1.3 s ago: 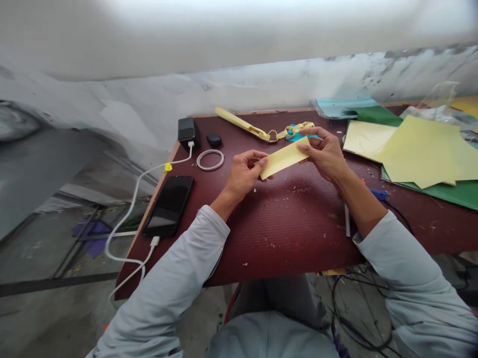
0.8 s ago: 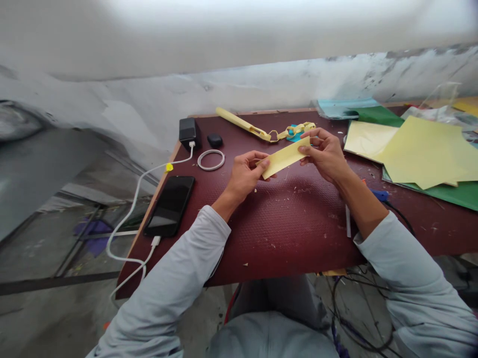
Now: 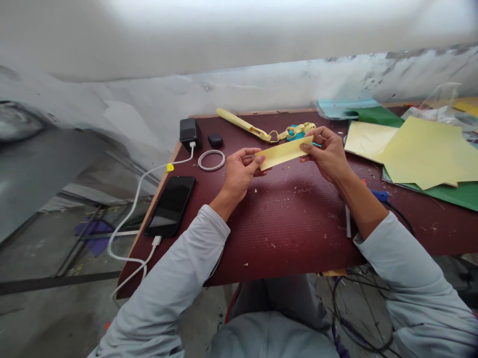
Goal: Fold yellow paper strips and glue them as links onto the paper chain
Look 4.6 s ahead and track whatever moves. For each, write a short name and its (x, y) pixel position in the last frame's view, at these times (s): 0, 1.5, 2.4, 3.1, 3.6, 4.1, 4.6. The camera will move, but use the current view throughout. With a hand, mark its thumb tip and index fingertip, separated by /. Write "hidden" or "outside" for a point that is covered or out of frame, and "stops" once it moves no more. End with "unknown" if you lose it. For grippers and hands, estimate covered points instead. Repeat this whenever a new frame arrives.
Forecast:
left hand: (268, 156)/(262, 154) (275, 155)/(276, 160) (282, 172)/(275, 164) (285, 170)/(279, 161) (285, 174)/(280, 163) stops
right hand: (299, 147)/(307, 139) (294, 155)/(298, 153) (294, 154)/(298, 131) stops

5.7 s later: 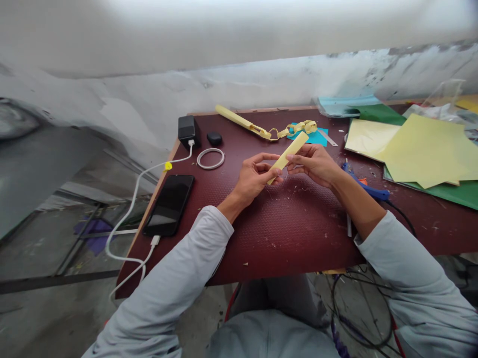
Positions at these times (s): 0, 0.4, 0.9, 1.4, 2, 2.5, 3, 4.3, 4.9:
yellow paper strip: (288, 155) (288, 156) (288, 156) (292, 149) (295, 147) (299, 144) (284, 146) (274, 164) (272, 167)
left hand: (287, 171)/(281, 159) (288, 171)/(281, 160) (287, 171)/(281, 160) (285, 168)/(277, 158) (287, 169)/(278, 159) (285, 167)/(277, 163) (287, 171)/(281, 172) (278, 159)/(270, 161) (267, 147)/(264, 158)
right hand: (288, 158)/(286, 157) (286, 159)/(285, 163) (284, 162)/(285, 168) (293, 150)/(293, 159) (286, 160)/(287, 164) (285, 162)/(288, 168) (282, 166)/(290, 170) (280, 172)/(286, 178) (279, 175)/(288, 180)

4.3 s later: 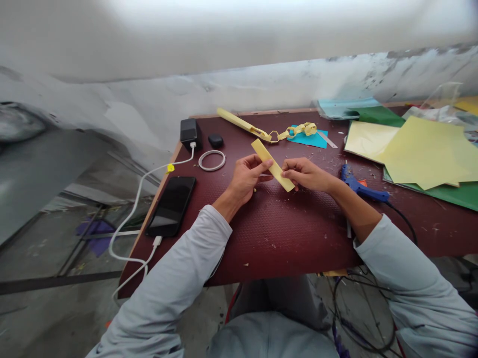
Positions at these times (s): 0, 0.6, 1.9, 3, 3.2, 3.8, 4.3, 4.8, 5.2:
yellow paper strip: (273, 166) (272, 169) (271, 170) (272, 157) (272, 156) (268, 154) (267, 152) (270, 149) (265, 160)
left hand: (278, 161)/(270, 162) (267, 149)/(264, 160) (267, 149)/(261, 159) (283, 164)/(276, 172) (284, 164)/(275, 171) (283, 163)/(275, 171) (282, 161)/(274, 169) (284, 166)/(276, 170) (255, 143)/(250, 146)
right hand: (280, 174)/(286, 179) (279, 176)/(288, 182) (280, 177)/(288, 182) (279, 170)/(285, 179) (277, 174)/(286, 183) (277, 177)/(287, 185) (278, 181)/(287, 187) (279, 181)/(285, 186) (277, 187)/(288, 191)

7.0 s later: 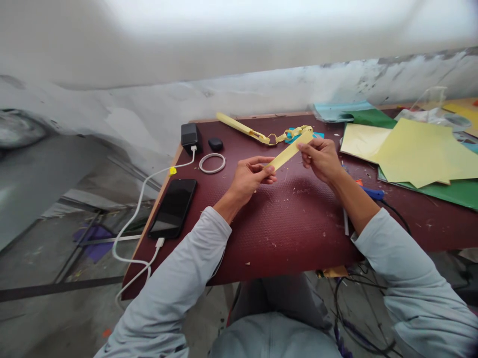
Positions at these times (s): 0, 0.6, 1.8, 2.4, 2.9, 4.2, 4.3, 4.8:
left hand: (280, 167)/(276, 161) (279, 166)/(278, 163) (288, 170)/(285, 168) stops
right hand: (297, 144)/(303, 154) (283, 170)/(278, 160) (282, 163)/(283, 163) (283, 162)/(287, 164) (287, 158)/(293, 163) (285, 163)/(287, 166) (285, 162)/(286, 165) (286, 159)/(290, 164)

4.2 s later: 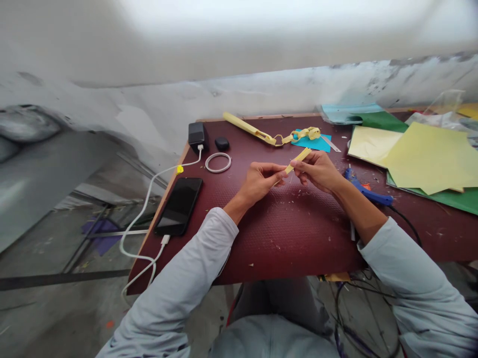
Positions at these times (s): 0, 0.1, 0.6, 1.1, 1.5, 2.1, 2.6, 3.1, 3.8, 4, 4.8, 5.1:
yellow paper strip: (298, 160) (298, 161) (297, 161) (297, 161) (296, 163) (297, 163) (300, 158) (304, 155) (309, 151) (308, 151) (304, 154) (305, 154)
right hand: (292, 165)/(294, 168) (292, 164)/(293, 167) (293, 161)/(296, 166) (293, 161)/(296, 168) (292, 158)/(297, 171) (291, 163)/(298, 171) (294, 162)/(299, 168) (296, 160)/(301, 166) (288, 170)/(293, 176) (290, 168)/(294, 173) (312, 142)/(318, 151) (319, 136)/(324, 147)

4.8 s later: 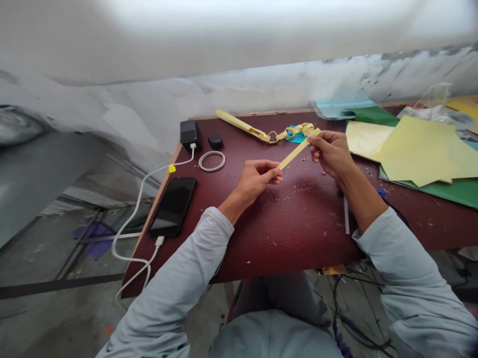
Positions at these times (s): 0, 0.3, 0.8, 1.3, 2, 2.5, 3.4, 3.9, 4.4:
yellow paper strip: (298, 150) (299, 150) (299, 146) (299, 150) (290, 162) (291, 159) (295, 158) (291, 159) (296, 150)
left hand: (286, 169)/(282, 167) (284, 170)/(282, 168) (286, 167)/(281, 167) (291, 168)/(283, 175) (292, 170)/(287, 179) (291, 169)/(287, 175) (285, 170)/(282, 179) (277, 170)/(275, 177) (282, 170)/(280, 176)
right hand: (305, 138)/(312, 146) (312, 131)/(318, 142) (290, 149)/(296, 160) (285, 158)/(296, 170) (290, 158)/(294, 168) (291, 157)/(291, 158) (287, 161)/(287, 164) (299, 144)/(305, 160) (280, 166)/(284, 172)

